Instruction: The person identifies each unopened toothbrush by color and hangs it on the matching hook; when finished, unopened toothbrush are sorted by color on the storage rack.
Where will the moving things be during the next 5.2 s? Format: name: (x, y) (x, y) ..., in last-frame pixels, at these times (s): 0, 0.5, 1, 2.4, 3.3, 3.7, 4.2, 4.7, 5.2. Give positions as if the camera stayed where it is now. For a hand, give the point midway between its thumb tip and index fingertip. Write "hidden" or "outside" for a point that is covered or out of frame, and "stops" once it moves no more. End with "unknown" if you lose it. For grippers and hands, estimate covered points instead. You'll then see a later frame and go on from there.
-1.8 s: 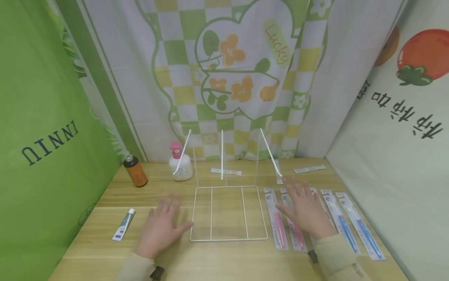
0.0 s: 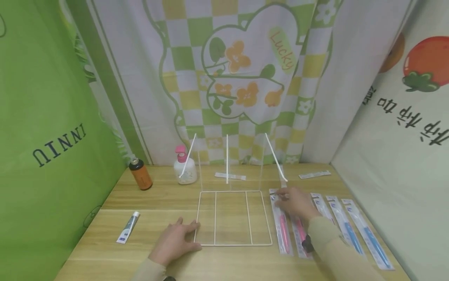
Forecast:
packaged pink toothbrush: (281, 222) (285, 211) (291, 202) (231, 211) (227, 166) (227, 161) stops
right hand: (277, 197) (287, 187) (297, 182) (231, 196) (231, 156) (231, 152) (232, 151) (233, 152) (249, 168)

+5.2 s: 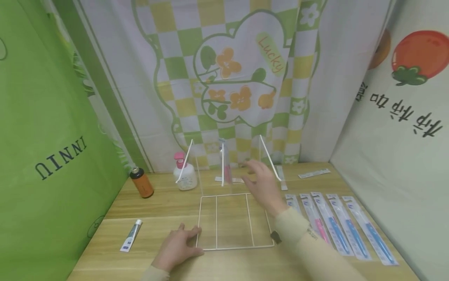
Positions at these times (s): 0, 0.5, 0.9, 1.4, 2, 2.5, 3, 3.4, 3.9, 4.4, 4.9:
packaged pink toothbrush: (293, 205) (293, 205) (293, 205) (293, 205) (300, 229) (300, 226) (298, 221) (286, 213) (255, 215) (230, 224) (225, 217)
right hand: (245, 170) (280, 180) (294, 194) (296, 202) (296, 204) (295, 199) (295, 193) (284, 187) (255, 192) (234, 201) (228, 197)

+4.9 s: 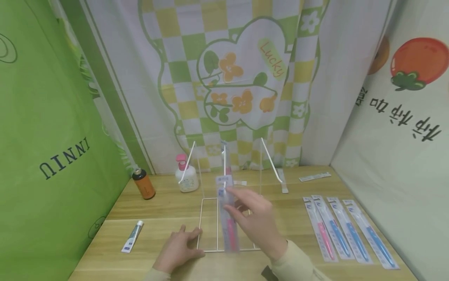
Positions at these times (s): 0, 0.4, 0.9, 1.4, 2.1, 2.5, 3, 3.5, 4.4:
packaged pink toothbrush: (228, 215) (225, 195) (225, 179) (225, 174) (225, 172) (227, 171) stops
right hand: (230, 197) (229, 184) (230, 169) (229, 163) (231, 162) (232, 162) (245, 168) (277, 172) (315, 204)

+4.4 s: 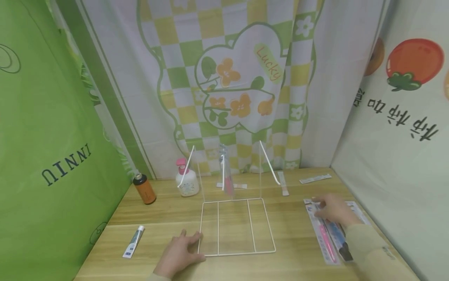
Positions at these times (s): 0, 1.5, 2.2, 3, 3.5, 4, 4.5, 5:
packaged pink toothbrush: (321, 232) (320, 229) (281, 220) (246, 215) (232, 223) (229, 214) (225, 198) (225, 188)
right hand: (316, 206) (311, 202) (278, 193) (246, 196) (231, 205) (228, 199) (227, 187) (229, 178)

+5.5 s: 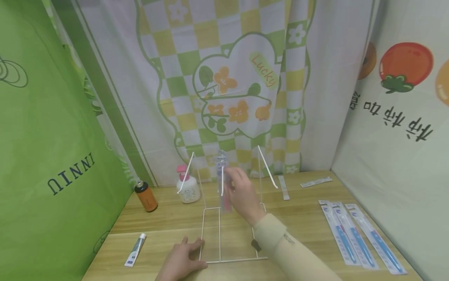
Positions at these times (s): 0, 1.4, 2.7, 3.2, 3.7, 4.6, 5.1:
right hand: (228, 176) (257, 183) (329, 193) (330, 201) (330, 206) stops

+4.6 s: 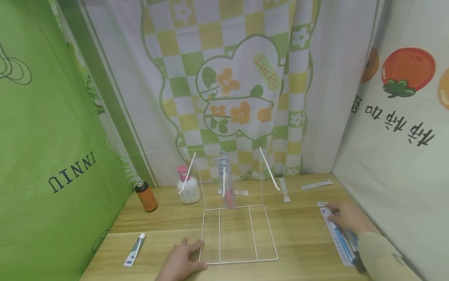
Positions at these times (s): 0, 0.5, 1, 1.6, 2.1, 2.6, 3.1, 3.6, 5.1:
packaged blue toothbrush: (337, 234) (335, 234) (335, 232) (336, 231) (336, 229) (321, 216) (298, 223) (283, 216) (262, 174)
right hand: (328, 210) (328, 209) (330, 207) (330, 206) (330, 203) (318, 188) (298, 204) (283, 199) (265, 162)

